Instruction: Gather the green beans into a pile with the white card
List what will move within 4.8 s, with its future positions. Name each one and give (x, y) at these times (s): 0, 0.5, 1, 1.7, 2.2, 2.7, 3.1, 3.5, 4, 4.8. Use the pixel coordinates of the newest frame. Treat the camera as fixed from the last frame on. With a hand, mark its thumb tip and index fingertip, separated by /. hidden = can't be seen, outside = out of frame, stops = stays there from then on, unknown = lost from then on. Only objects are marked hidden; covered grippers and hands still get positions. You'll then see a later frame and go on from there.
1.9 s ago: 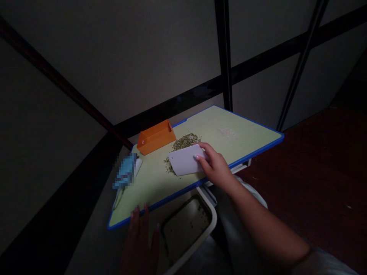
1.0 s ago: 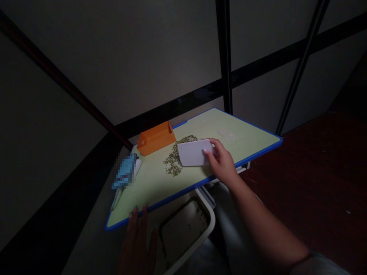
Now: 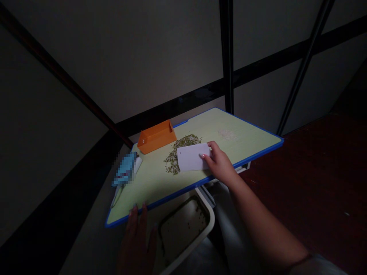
white plastic card: (194, 157) (193, 158) (192, 158) (190, 160) (194, 157) (193, 158) (192, 158) (192, 159) (191, 159) (187, 161)
right hand: (203, 155)/(204, 148) (202, 156)/(203, 150) (202, 156)/(202, 150) (200, 158)/(200, 152) (203, 155)/(204, 149) (202, 156)/(202, 150) (201, 156)/(201, 150) (201, 156)/(202, 151) (200, 157)/(200, 151) (197, 160)/(196, 155)

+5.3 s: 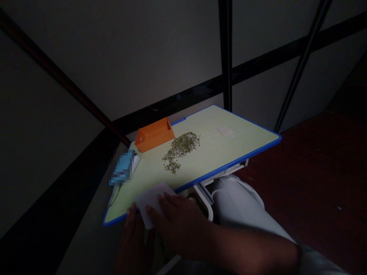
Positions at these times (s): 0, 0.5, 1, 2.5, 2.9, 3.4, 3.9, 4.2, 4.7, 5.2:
white plastic card: (157, 205) (165, 198) (168, 196) (174, 189) (172, 189) (175, 186) (179, 180) (182, 173) (185, 169) (190, 163)
right hand: (155, 225)/(148, 207) (163, 221)/(157, 203) (164, 220)/(159, 202) (173, 210)/(164, 192) (173, 210)/(163, 193) (178, 205)/(166, 189) (182, 197)/(171, 182) (188, 190)/(178, 174) (192, 185)/(182, 169) (198, 178)/(188, 162)

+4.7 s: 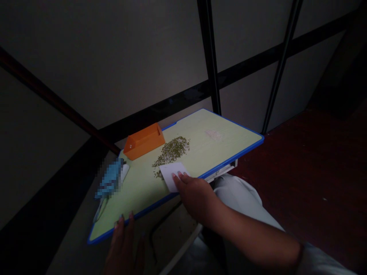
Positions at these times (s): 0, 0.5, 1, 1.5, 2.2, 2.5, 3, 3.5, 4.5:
white plastic card: (175, 176) (180, 170) (189, 161) (207, 144) (208, 139) (186, 157) (174, 167) stops
right hand: (183, 192)/(172, 176) (189, 184)/(178, 169) (196, 173)/(188, 160) (214, 155)/(208, 144) (216, 147)/(211, 140) (196, 156)/(196, 155) (183, 165)/(185, 166) stops

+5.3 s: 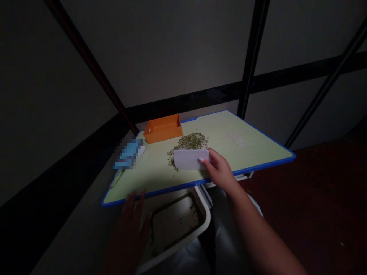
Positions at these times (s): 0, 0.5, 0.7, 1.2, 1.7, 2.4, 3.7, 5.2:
white plastic card: (192, 160) (192, 160) (192, 160) (192, 160) (192, 160) (191, 161) (188, 162) (170, 179)
right hand: (201, 159)/(202, 161) (201, 159)/(201, 160) (201, 160)/(201, 161) (200, 160)/(200, 161) (200, 160)/(201, 161) (199, 161)/(199, 162) (197, 163)/(198, 166) (181, 177)/(182, 181)

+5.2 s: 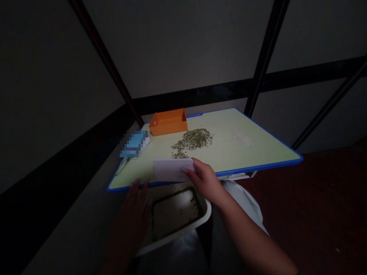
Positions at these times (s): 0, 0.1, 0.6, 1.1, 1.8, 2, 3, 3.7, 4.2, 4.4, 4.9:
white plastic card: (174, 170) (174, 171) (233, 140) (196, 150) (190, 156) (190, 155) (194, 157) (192, 158) (192, 157) (190, 159) (195, 156)
right hand: (185, 170)/(186, 173) (184, 170)/(185, 174) (240, 143)/(239, 142) (205, 152)/(207, 156) (199, 156)/(200, 160) (199, 157)/(200, 160) (202, 156)/(201, 157) (200, 158)/(200, 160) (200, 157)/(199, 160) (199, 159)/(198, 162) (203, 157)/(204, 161)

